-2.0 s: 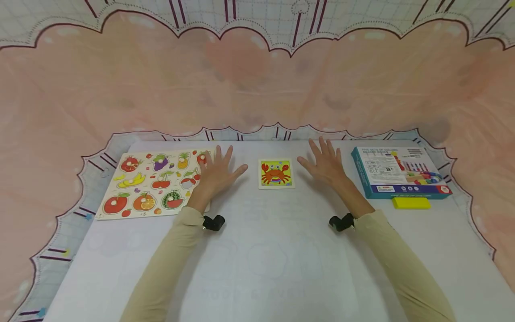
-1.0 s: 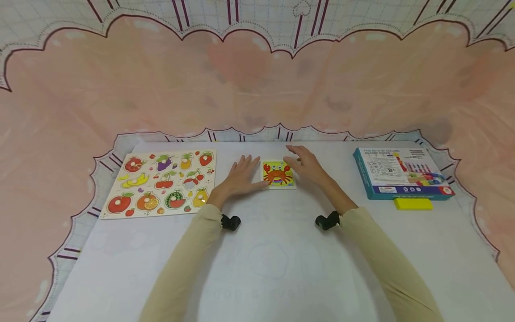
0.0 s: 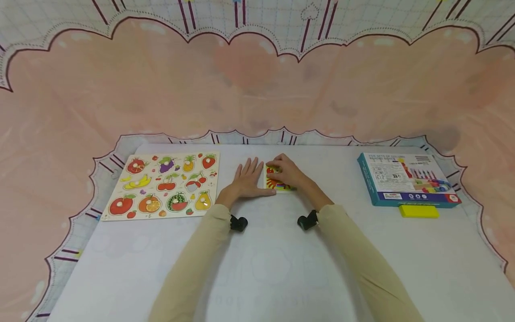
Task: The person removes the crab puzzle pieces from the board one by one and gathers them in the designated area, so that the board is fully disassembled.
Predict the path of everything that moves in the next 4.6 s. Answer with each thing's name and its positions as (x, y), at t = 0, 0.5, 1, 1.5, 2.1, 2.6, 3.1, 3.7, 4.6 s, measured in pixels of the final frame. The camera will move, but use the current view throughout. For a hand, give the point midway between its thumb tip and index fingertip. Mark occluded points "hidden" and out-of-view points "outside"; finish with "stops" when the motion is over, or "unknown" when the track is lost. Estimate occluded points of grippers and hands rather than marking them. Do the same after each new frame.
crab claw corner puzzle piece: (270, 169) (270, 168) (271, 168) (271, 168) (271, 167) (271, 166) (275, 160) (296, 162) (305, 170)
right hand: (261, 170) (261, 171) (261, 171) (261, 171) (262, 171) (262, 169) (266, 157) (289, 159) (297, 166)

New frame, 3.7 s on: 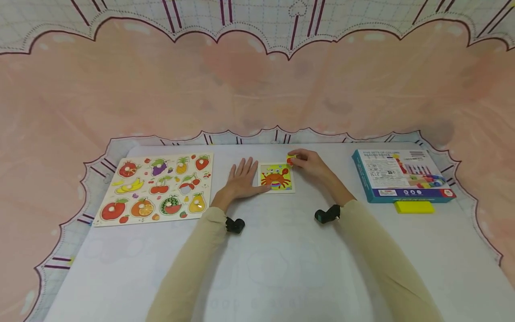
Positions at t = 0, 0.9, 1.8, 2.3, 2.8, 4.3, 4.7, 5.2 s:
crab claw corner puzzle piece: (291, 161) (299, 168) (297, 169) hidden hidden hidden hidden hidden
right hand: (283, 158) (291, 165) (289, 165) (266, 167) stops

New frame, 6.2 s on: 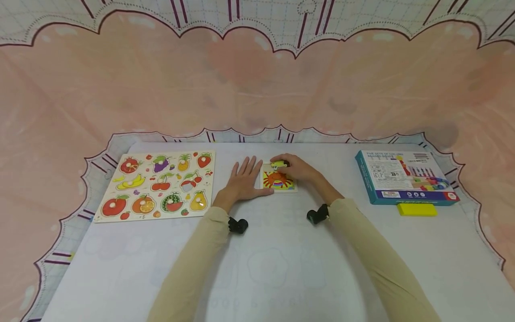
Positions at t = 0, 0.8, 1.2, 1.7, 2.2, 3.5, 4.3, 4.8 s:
crab eyes puzzle piece: (278, 165) (314, 166) stops
crab claw corner puzzle piece: hidden (288, 170) (288, 170) (288, 170) (288, 169) (287, 169) (291, 166) (330, 166)
right hand: (268, 166) (308, 163) (306, 165) (304, 162) (279, 170) (276, 172) (279, 167) (319, 167)

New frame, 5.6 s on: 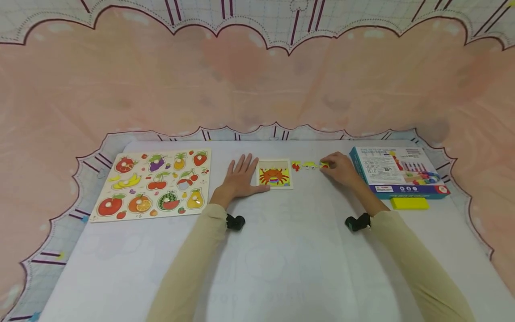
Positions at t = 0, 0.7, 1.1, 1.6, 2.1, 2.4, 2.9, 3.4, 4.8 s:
crab legs puzzle piece: (266, 174) (266, 174) (266, 174) (266, 174) (266, 174) (266, 174) (266, 174) (267, 173) (274, 167)
right hand: (315, 165) (301, 160) (264, 169) (260, 171) (259, 172) (259, 173) (259, 173) (259, 172) (267, 161)

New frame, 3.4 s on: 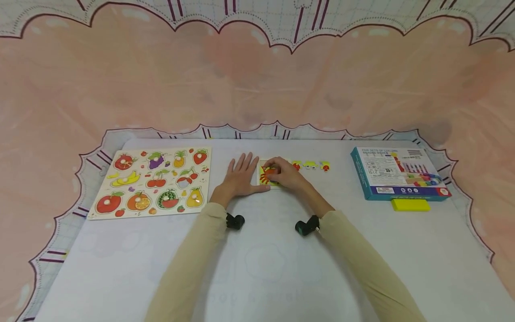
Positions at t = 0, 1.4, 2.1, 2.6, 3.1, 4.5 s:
crab legs puzzle piece: (267, 173) (275, 167) (300, 171) (299, 173) (300, 173) hidden
right hand: (260, 171) (267, 160) (295, 168) (291, 172) (291, 173) (266, 167)

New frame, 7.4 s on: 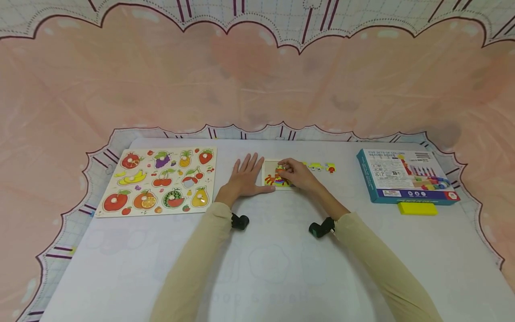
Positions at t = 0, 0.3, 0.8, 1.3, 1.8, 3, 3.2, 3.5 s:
orange crab body puzzle piece: (281, 171) (281, 170) (285, 166) (311, 165) (319, 174) stops
right hand: (272, 168) (273, 168) (277, 162) (303, 161) (312, 171) stops

